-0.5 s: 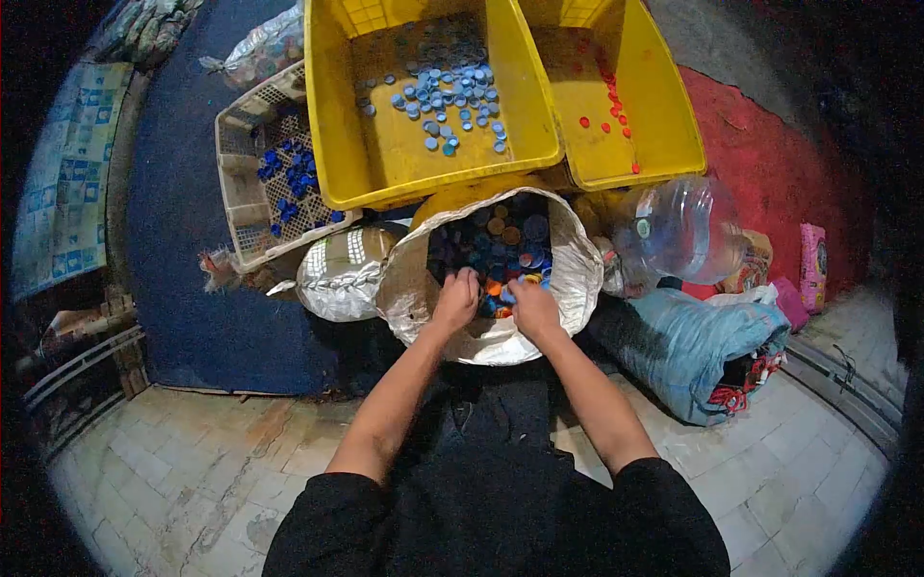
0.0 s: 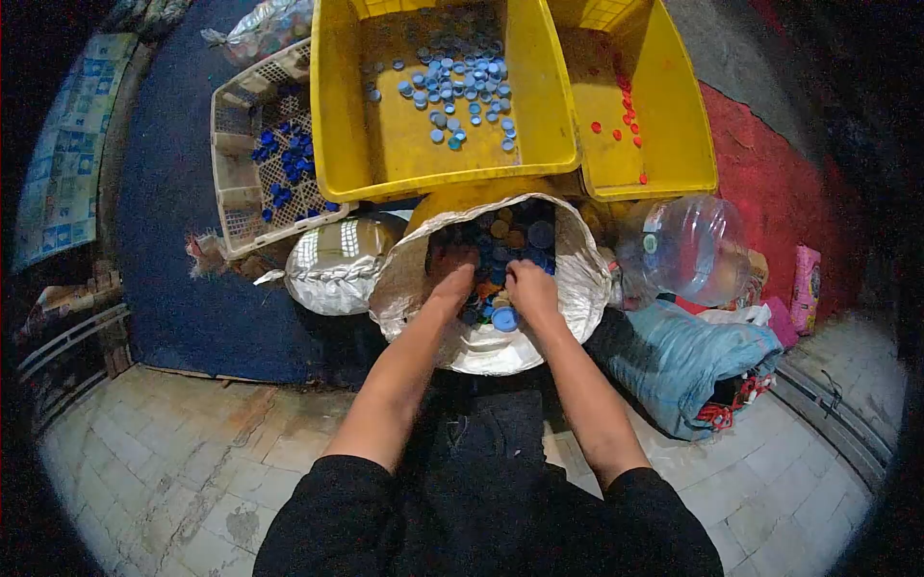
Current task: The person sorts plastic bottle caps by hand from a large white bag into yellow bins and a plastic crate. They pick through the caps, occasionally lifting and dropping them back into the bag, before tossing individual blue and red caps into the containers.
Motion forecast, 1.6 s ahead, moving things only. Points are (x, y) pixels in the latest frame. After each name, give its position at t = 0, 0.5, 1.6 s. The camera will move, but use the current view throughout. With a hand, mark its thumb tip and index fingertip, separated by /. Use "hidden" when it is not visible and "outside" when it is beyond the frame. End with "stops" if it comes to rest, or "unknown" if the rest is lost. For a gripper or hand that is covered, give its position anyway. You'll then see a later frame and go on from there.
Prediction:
small bunch of blue bottle caps: hidden (454, 280) (432, 260)
left hand: (469, 275)/(470, 267) (463, 280)/(457, 281) (439, 259)/(435, 257)
right hand: (509, 282)/(514, 270) (512, 262)/(510, 268) (484, 277)/(490, 275)

